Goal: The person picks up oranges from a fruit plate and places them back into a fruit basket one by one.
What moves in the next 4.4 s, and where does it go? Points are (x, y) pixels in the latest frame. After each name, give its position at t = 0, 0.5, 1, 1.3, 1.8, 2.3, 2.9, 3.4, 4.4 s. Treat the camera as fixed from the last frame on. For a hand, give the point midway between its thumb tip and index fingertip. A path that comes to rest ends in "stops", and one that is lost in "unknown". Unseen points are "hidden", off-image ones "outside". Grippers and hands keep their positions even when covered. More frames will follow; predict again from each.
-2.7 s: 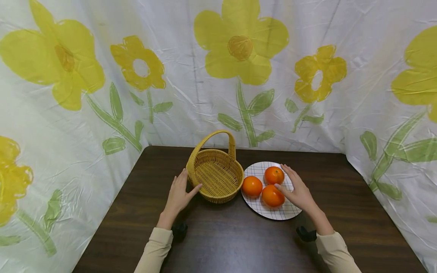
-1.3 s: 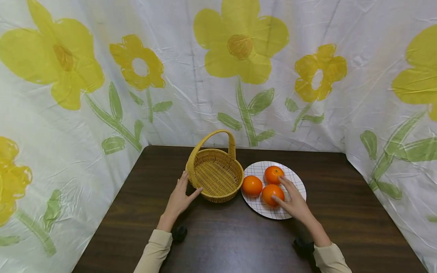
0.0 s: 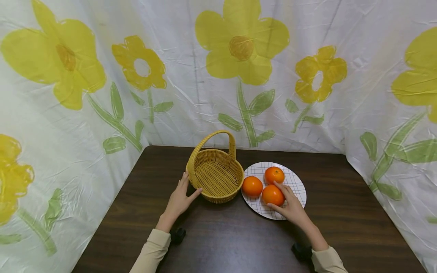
orange: (273, 196) (273, 195) (274, 192) (274, 189) (272, 183) (267, 178) (261, 174) (256, 169) (241, 169)
right hand: (268, 194) (268, 194) (269, 191) (268, 188) (267, 183) (262, 177) (256, 171) (250, 167) (235, 166)

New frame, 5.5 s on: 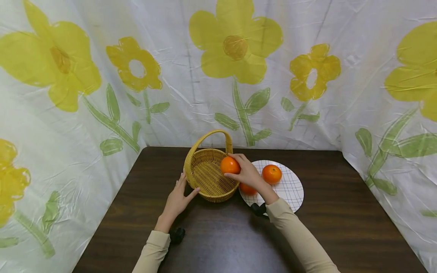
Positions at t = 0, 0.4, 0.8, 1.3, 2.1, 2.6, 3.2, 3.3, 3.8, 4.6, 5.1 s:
orange: (230, 166) (229, 167) (227, 167) (226, 168) (224, 169) (223, 170) (224, 171) (224, 171) (224, 172) stops
right hand: (223, 164) (222, 165) (221, 166) (219, 167) (217, 168) stops

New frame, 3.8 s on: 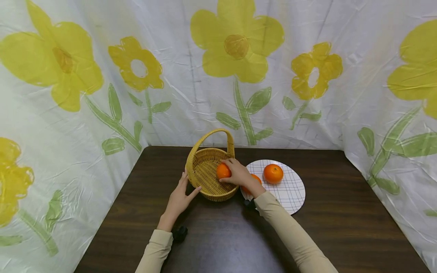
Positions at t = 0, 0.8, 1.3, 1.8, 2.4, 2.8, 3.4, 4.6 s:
right hand: (217, 170) (217, 169) (218, 169) (223, 168) (228, 167) (232, 167) (238, 168) (243, 176)

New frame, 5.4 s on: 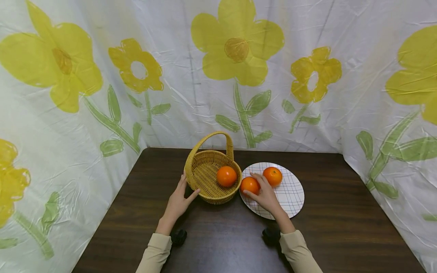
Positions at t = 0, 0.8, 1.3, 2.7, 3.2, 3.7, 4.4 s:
orange: (250, 187) (250, 187) (250, 187) (254, 180) (254, 177) (252, 174) (247, 172)
right hand: (244, 183) (245, 185) (245, 184) (249, 177) (249, 175) (247, 171) (241, 169)

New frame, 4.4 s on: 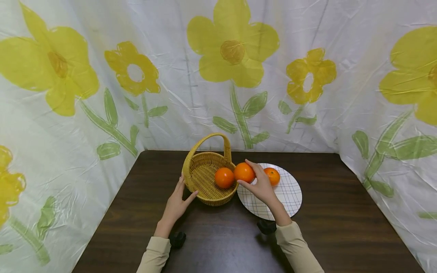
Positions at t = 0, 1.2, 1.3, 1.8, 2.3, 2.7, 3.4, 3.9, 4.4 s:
orange: (244, 173) (234, 174) (233, 174) (229, 175) (223, 178) (219, 180) (213, 183) (211, 185) (210, 185)
right hand: (239, 171) (228, 171) (227, 171) (222, 173) (216, 176) (211, 178) (206, 181) (203, 183) (202, 184)

